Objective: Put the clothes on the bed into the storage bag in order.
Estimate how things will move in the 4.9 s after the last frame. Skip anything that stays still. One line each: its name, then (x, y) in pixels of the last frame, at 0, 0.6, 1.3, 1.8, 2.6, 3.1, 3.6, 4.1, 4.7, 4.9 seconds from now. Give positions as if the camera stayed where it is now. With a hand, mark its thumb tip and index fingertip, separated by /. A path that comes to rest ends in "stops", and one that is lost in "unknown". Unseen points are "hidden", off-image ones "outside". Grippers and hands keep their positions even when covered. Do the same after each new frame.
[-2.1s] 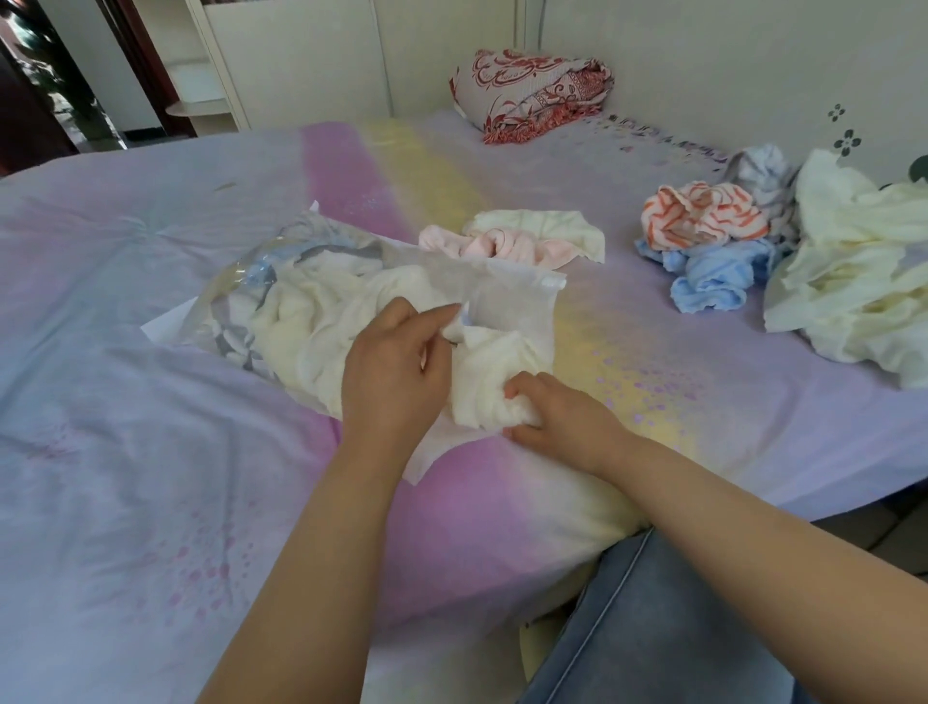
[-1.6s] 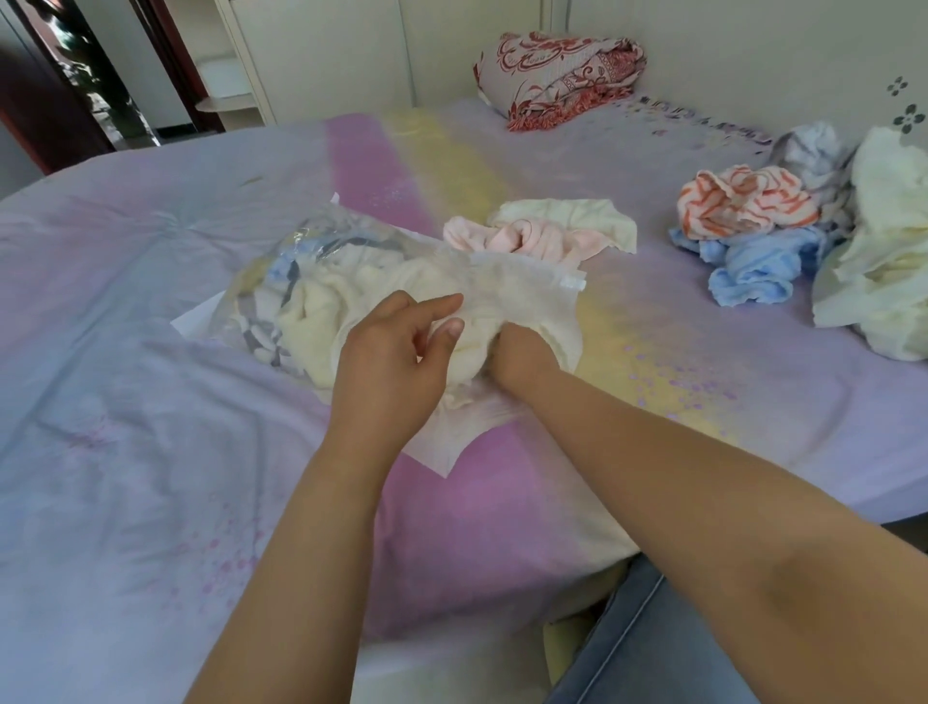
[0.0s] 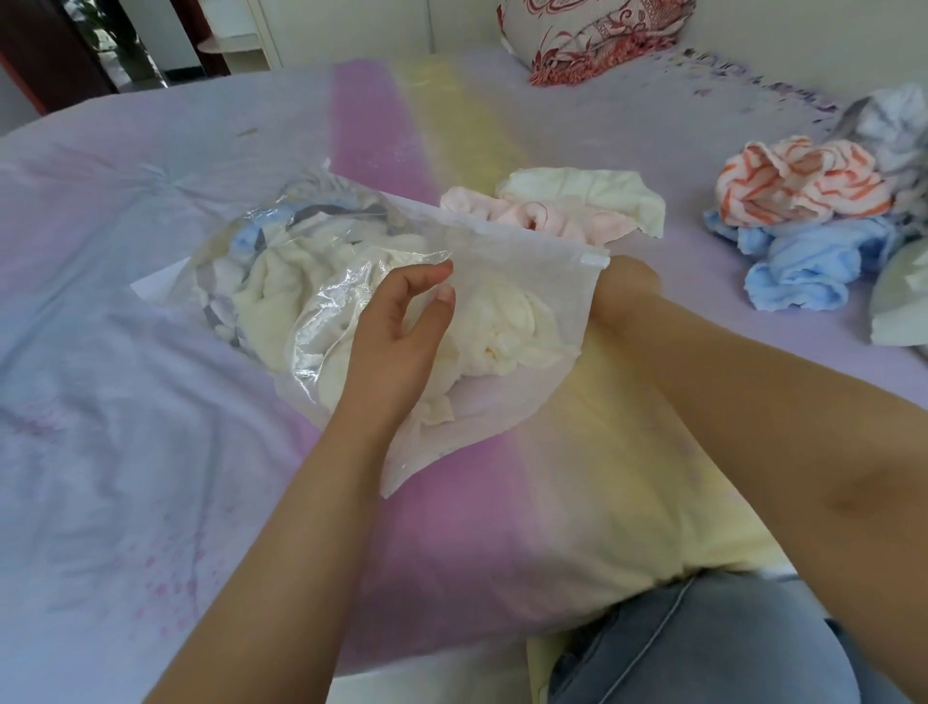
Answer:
clear plastic storage bag: (384, 312) (358, 318) (364, 326) (361, 318) (353, 325) (345, 324) stops
pale pink cloth: (539, 219) (718, 318) (615, 470) (677, 411) (499, 425) (499, 374) (366, 329) (357, 331) (326, 316) (359, 320)
left hand: (444, 287)/(450, 270) (551, 351)/(511, 284) (597, 438)/(574, 434) (465, 400)/(432, 332) (446, 401)/(428, 412) (405, 387)/(420, 344) (359, 383)/(389, 414) (377, 389)/(401, 354) (328, 366)/(320, 412) (361, 367)/(354, 392)
right hand: (594, 289)/(595, 289) (824, 291)/(818, 312) (606, 549)/(606, 417) (694, 436)/(723, 398) (491, 523)/(506, 383) (522, 395)/(523, 409) (379, 404)/(362, 404) (396, 441)/(390, 417) (369, 388)/(350, 378) (477, 380)/(471, 395)

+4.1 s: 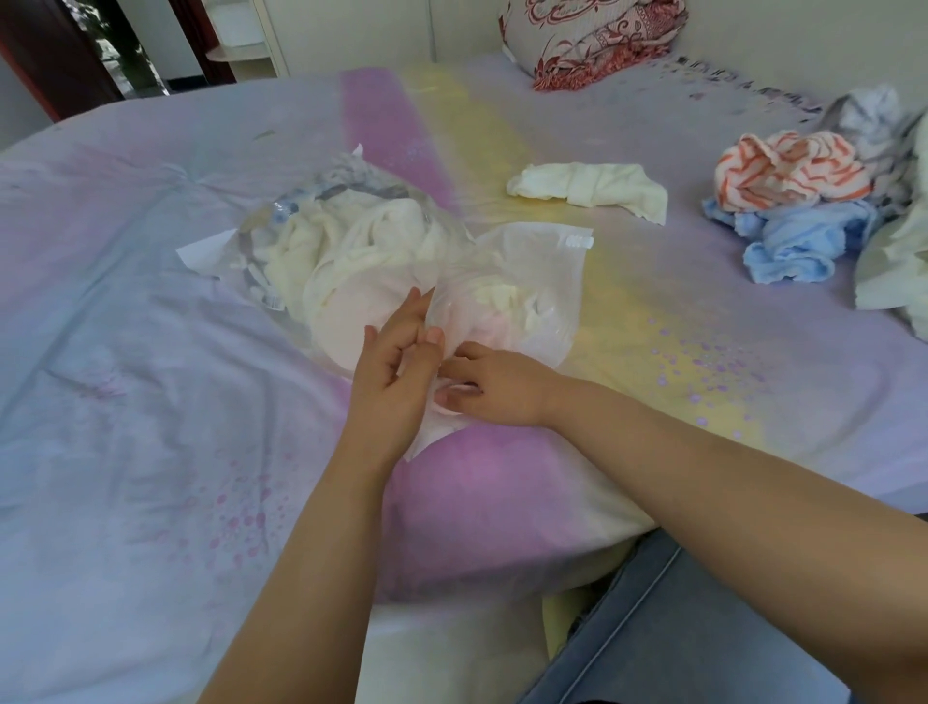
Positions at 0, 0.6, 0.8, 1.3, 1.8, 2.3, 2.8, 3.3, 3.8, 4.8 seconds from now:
clear plastic storage bag: (399, 283) (397, 283) (399, 283) (429, 268) (443, 256) (442, 262) (433, 270) (433, 272) (433, 274) (476, 259)
pale pink cloth: (384, 312) (353, 298) (498, 296) stops
small off-white cloth: (592, 186) (592, 186) (592, 186) (592, 186) (592, 186) (595, 180) (686, 270) (648, 324) (555, 305) (646, 249)
left hand: (434, 334)/(449, 309) (395, 312)/(385, 353) (421, 315)/(416, 335) (509, 279)/(501, 223) (539, 255)/(530, 209) (528, 267)/(526, 223) (478, 269)/(495, 241) (473, 260)/(493, 227) (489, 272)/(505, 236) (606, 257)/(616, 222)
right hand: (438, 395)/(429, 377) (411, 349)/(391, 343) (509, 341)/(502, 356) (633, 294)/(626, 273) (621, 240)/(625, 226) (634, 235)/(632, 227) (729, 188)/(733, 163) (624, 347)/(645, 309) (542, 360)/(554, 302) (759, 220)/(775, 203)

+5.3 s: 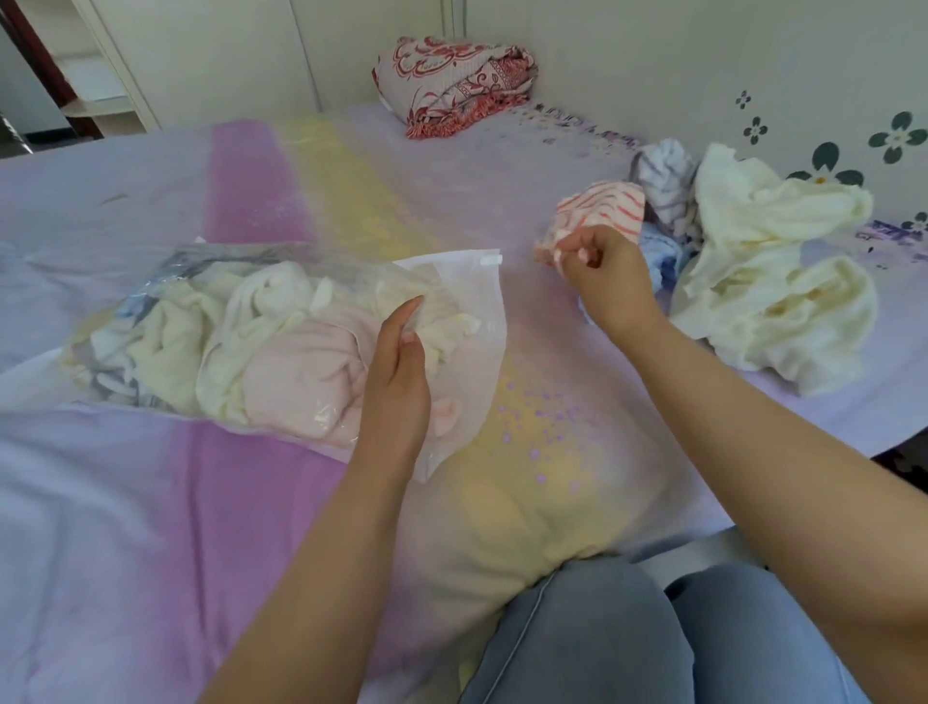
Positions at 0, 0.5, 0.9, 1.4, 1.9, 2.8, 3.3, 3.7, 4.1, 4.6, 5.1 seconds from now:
clear plastic storage bag: (290, 351) (276, 364) (273, 361) (267, 370) (269, 372) (277, 373) (297, 365) (299, 366) (300, 371) (299, 373) (284, 374)
orange and white striped cloth: (597, 218) (526, 369) (547, 385) (446, 406) (449, 428) (332, 320) (340, 304) (343, 313) stops
light blue striped cloth: (660, 258) (660, 258) (660, 258) (660, 258) (660, 258) (660, 258) (660, 258) (660, 258) (598, 297) (594, 345) (505, 367)
left hand: (407, 330)/(426, 292) (379, 335)/(395, 302) (376, 341)/(392, 302) (388, 362)/(398, 312) (415, 383)/(430, 330) (332, 356)/(358, 314) (373, 350)/(389, 310) (383, 358)/(399, 312) (381, 366)/(399, 321) (378, 361)/(396, 318) (391, 358)/(405, 321)
right hand: (571, 256)/(564, 249) (517, 379)/(532, 290) (538, 375)/(538, 358) (443, 405)/(484, 361) (441, 404)/(445, 407) (382, 363)/(378, 340) (416, 371)/(407, 376) (583, 326)/(588, 279) (528, 343)/(541, 346) (550, 385)/(579, 344) (539, 320)/(540, 308)

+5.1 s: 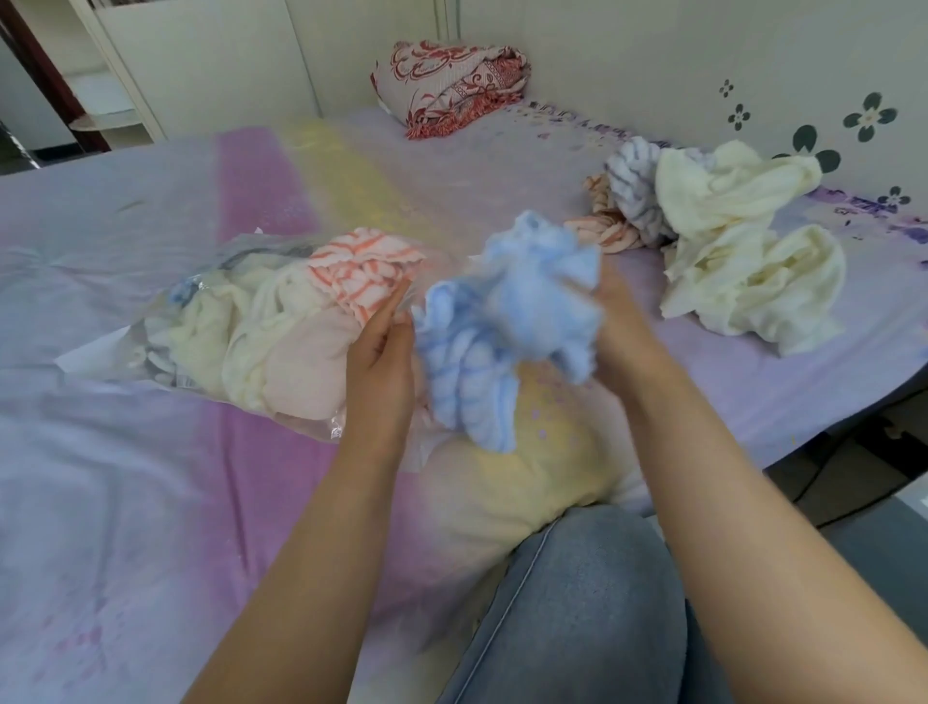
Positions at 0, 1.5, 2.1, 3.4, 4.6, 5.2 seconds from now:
light blue striped cloth: (505, 319) (310, 390) (350, 381) stops
long cream cloth: (728, 189) (728, 189) (704, 258) (570, 478) (447, 382) (368, 345)
cream cloth: (725, 279) (725, 279) (725, 279) (611, 323) (555, 367) (555, 367)
left hand: (404, 321)/(416, 290) (385, 336)/(397, 298) (425, 323)/(431, 280) (423, 322)/(430, 288) (393, 313)/(422, 302) (361, 334)/(390, 335)
right hand: (534, 284)/(535, 273) (396, 411)/(360, 405) (676, 311)/(691, 293) (603, 412)/(620, 406) (457, 415)/(457, 372) (368, 376)/(365, 364)

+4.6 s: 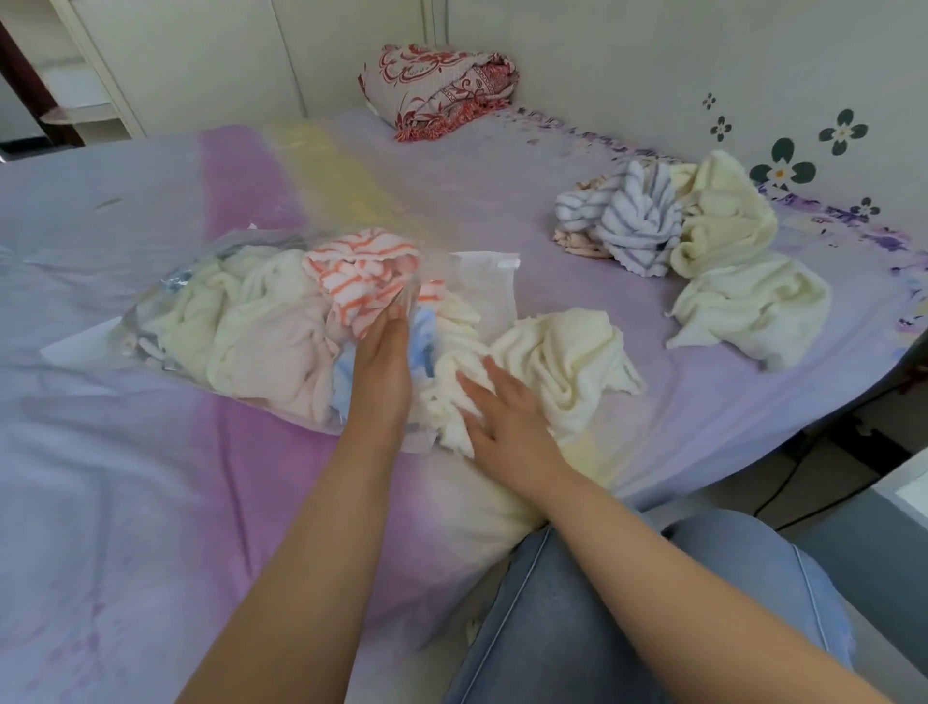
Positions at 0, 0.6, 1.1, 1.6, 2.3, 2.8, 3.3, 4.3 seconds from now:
clear plastic storage bag: (312, 334) (310, 332) (310, 334) (309, 336) (311, 345) (305, 338) (304, 340) (307, 352)
long cream cloth: (457, 380) (374, 343) (370, 391) (359, 377) (422, 394) stops
cream cloth: (568, 363) (568, 363) (568, 363) (568, 363) (542, 372) (402, 391) (332, 330) (323, 334)
left hand: (401, 312)/(430, 301) (368, 333)/(399, 334) (311, 333)/(351, 315) (307, 343)/(335, 327) (359, 323)/(380, 325) (339, 335)/(371, 332) (283, 330)/(325, 315) (262, 319)/(311, 296)
right hand: (461, 414)/(459, 371) (371, 375)/(366, 364) (368, 396)/(391, 373) (353, 412)/(334, 402) (552, 362)/(554, 348) (420, 426)/(410, 374) (302, 363)/(288, 354) (339, 386)/(325, 353)

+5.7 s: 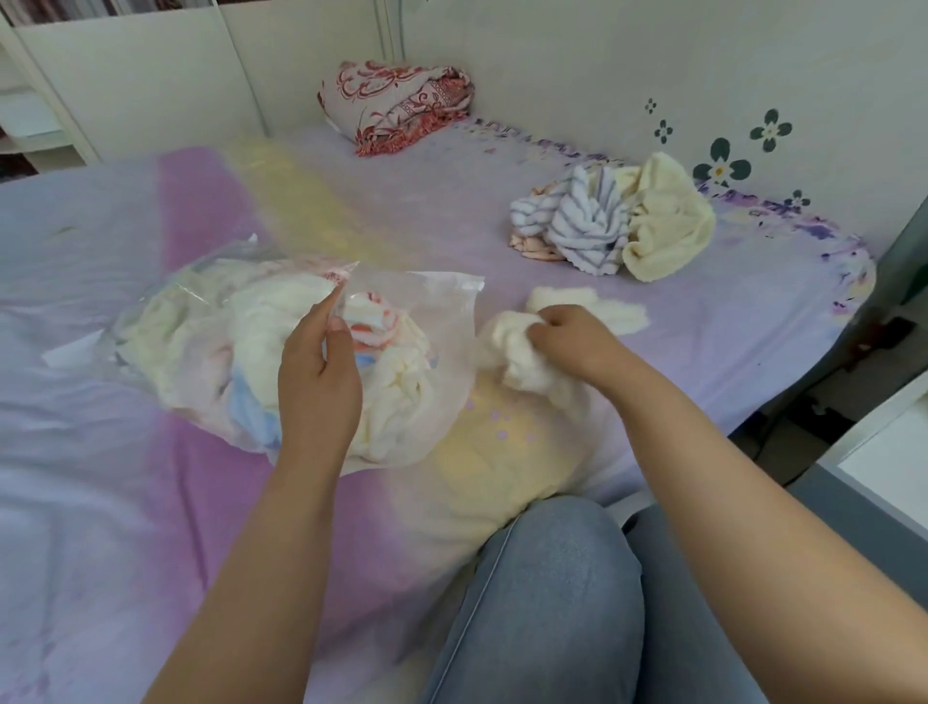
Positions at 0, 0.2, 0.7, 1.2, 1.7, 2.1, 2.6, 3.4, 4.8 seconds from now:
clear plastic storage bag: (290, 356) (285, 356) (276, 356) (264, 350) (236, 376) (245, 371) (296, 353) (329, 305) (321, 346)
off-white cloth: (539, 345) (485, 366) (466, 390) (315, 352) (279, 345) (288, 360) (300, 301) (300, 301) hidden
gray and white striped cloth: (580, 218) (580, 218) (580, 218) (580, 218) (580, 218) (580, 218) (580, 218) (532, 243) (364, 365)
left hand: (332, 325)/(342, 281) (328, 323)/(340, 283) (299, 317)/(315, 278) (232, 302)/(259, 282) (178, 310)/(218, 321) (199, 316)/(236, 302) (322, 293)/(334, 257) (382, 258)/(394, 233) (332, 294)/(367, 300)
right hand: (533, 326)/(532, 336) (471, 371)/(490, 312) (458, 404)/(468, 369) (286, 358)/(292, 342) (189, 397)/(166, 385) (260, 397)/(245, 403) (509, 310)/(506, 300) (511, 294)/(520, 276) (339, 344)/(340, 335)

